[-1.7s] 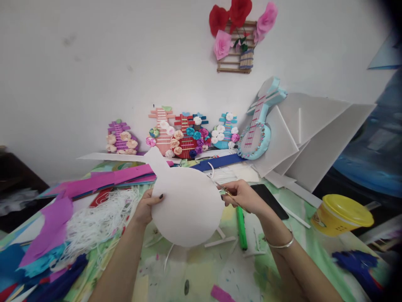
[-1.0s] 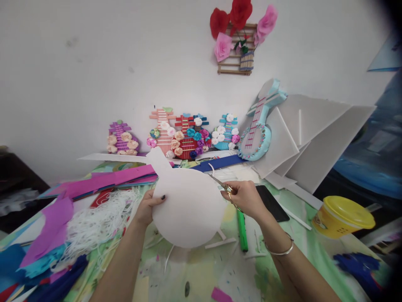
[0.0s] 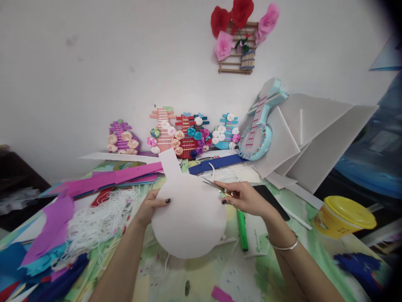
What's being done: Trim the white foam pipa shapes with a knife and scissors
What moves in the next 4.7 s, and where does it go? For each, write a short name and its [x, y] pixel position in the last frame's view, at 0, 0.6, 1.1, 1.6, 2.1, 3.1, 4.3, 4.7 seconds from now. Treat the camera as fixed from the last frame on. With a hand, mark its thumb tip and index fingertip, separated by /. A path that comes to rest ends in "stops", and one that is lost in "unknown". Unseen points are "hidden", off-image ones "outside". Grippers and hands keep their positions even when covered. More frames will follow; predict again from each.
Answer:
white foam pipa shape: [188, 212] [190, 219] [190, 220] [192, 222] [192, 222] [196, 221] [193, 211] [190, 181]
gold scissors: [224, 192] [224, 196] [224, 196] [222, 197] [221, 197] [218, 192] [226, 182] [239, 188]
left hand: [170, 202]/[173, 198] [173, 206]/[176, 202] [172, 207]/[176, 203] [174, 209]/[178, 205] [175, 210]/[178, 207] [181, 200]/[183, 195] [164, 180]/[170, 179] [172, 185]/[169, 175]
right hand: [222, 199]/[215, 182] [219, 208]/[215, 188] [219, 207]/[215, 190] [215, 211]/[213, 189] [213, 211]/[212, 190] [214, 200]/[211, 193] [219, 185]/[218, 181] [234, 191]/[233, 185]

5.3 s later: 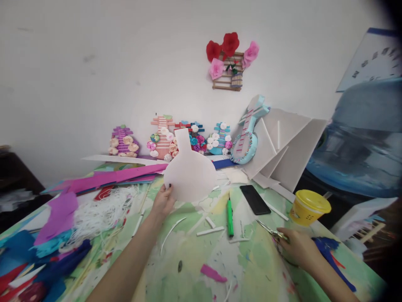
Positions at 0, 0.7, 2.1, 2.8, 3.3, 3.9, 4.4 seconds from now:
white foam pipa shape: [190, 174] [208, 187] [216, 187] [215, 187] [211, 191] [221, 184] [230, 178]
gold scissors: [275, 234] [283, 240] stops
straight white foam offcut: [210, 232] [210, 232] [214, 230] [166, 203] [160, 215] [160, 215] hidden
left hand: [175, 184]/[173, 179] [189, 214]/[180, 198] [204, 234]/[204, 233] [167, 204]/[167, 201] [192, 192]/[184, 182] [205, 228]/[210, 226] [163, 203]/[166, 201]
right hand: [281, 238]/[275, 233] [226, 199]/[225, 193] [233, 201]/[232, 195] [233, 201]/[232, 195] [230, 204]/[228, 197] [237, 200]/[239, 193] [245, 196]/[249, 193]

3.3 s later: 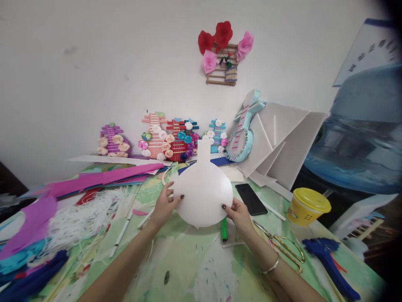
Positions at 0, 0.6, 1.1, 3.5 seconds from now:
white foam pipa shape: [203, 191] [214, 183] [224, 177] [252, 184]
left hand: [182, 193]/[174, 181] [196, 231]/[203, 229] [152, 205]/[156, 203] [219, 234]/[222, 230]
right hand: [223, 204]/[222, 197] [230, 200]/[233, 192] [240, 195]/[244, 192] [269, 187]/[276, 180]

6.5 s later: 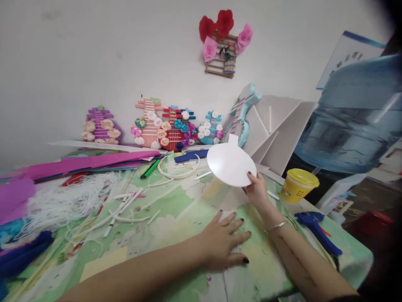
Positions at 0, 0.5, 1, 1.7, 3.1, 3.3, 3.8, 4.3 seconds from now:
white foam pipa shape: [231, 163] [228, 168] [223, 185] [205, 217] [201, 217] stops
long curved white foam strip: [177, 176] [177, 176] [179, 174] [184, 174] [206, 254] [206, 256] [205, 252] [205, 252]
left hand: [247, 256]/[256, 233] [173, 201]/[177, 190] [177, 181]/[179, 174] [174, 180]/[175, 182] [182, 208]/[184, 207] [181, 210]/[184, 206] [179, 209]/[184, 203] [180, 207]/[185, 201]
right hand: [246, 173]/[249, 170] [240, 177]/[243, 175] [241, 184]/[238, 182] [225, 210]/[227, 204] [227, 203]/[226, 201] [224, 202]/[221, 200] [218, 198]/[211, 197] [218, 199]/[209, 193]

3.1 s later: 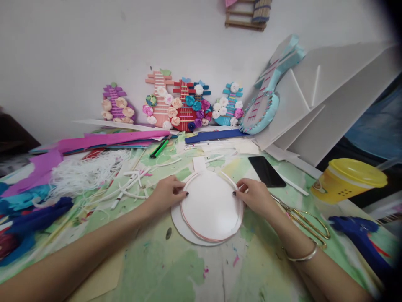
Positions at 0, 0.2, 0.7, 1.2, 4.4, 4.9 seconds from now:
long curved white foam strip: [210, 240] [210, 241] [209, 236] [208, 236] [196, 254] [196, 254]
blue hot glue gun: [358, 233] [358, 233] [358, 233] [358, 233] [389, 240] [337, 214]
right hand: [239, 193]/[237, 190] [235, 191]/[231, 188] [227, 186]/[220, 184] [227, 186]/[219, 179] [361, 246]/[390, 261] unknown

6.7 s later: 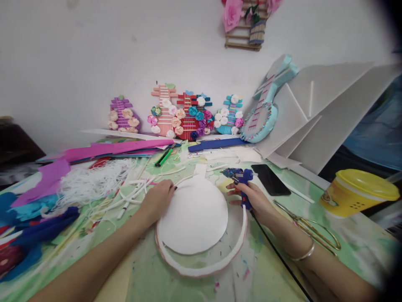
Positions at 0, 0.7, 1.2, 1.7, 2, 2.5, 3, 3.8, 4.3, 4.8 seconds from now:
long curved white foam strip: [198, 272] [192, 258] [83, 235] [98, 241] [102, 242] [127, 248] [129, 247] [117, 235] [113, 236] [69, 225]
blue hot glue gun: [241, 179] [239, 180] [245, 182] [243, 188] [244, 187] [250, 181] [249, 181] [263, 173] [248, 185] [218, 197]
left hand: [173, 187]/[173, 191] [166, 181]/[166, 184] [189, 189]/[191, 194] [202, 207]/[204, 212] [200, 206]/[204, 212] [213, 229]/[214, 240] [213, 231]/[213, 243] [203, 215]/[204, 227] [199, 211]/[203, 218] [175, 184]/[174, 185]
right hand: [234, 185]/[232, 184] [233, 186]/[234, 186] [237, 190]/[230, 190] [234, 196]/[230, 197] [235, 196]/[232, 200] [228, 196]/[234, 190] [230, 194]/[235, 190] [244, 183]/[249, 179] [235, 191]/[236, 184] [213, 213]/[209, 200]

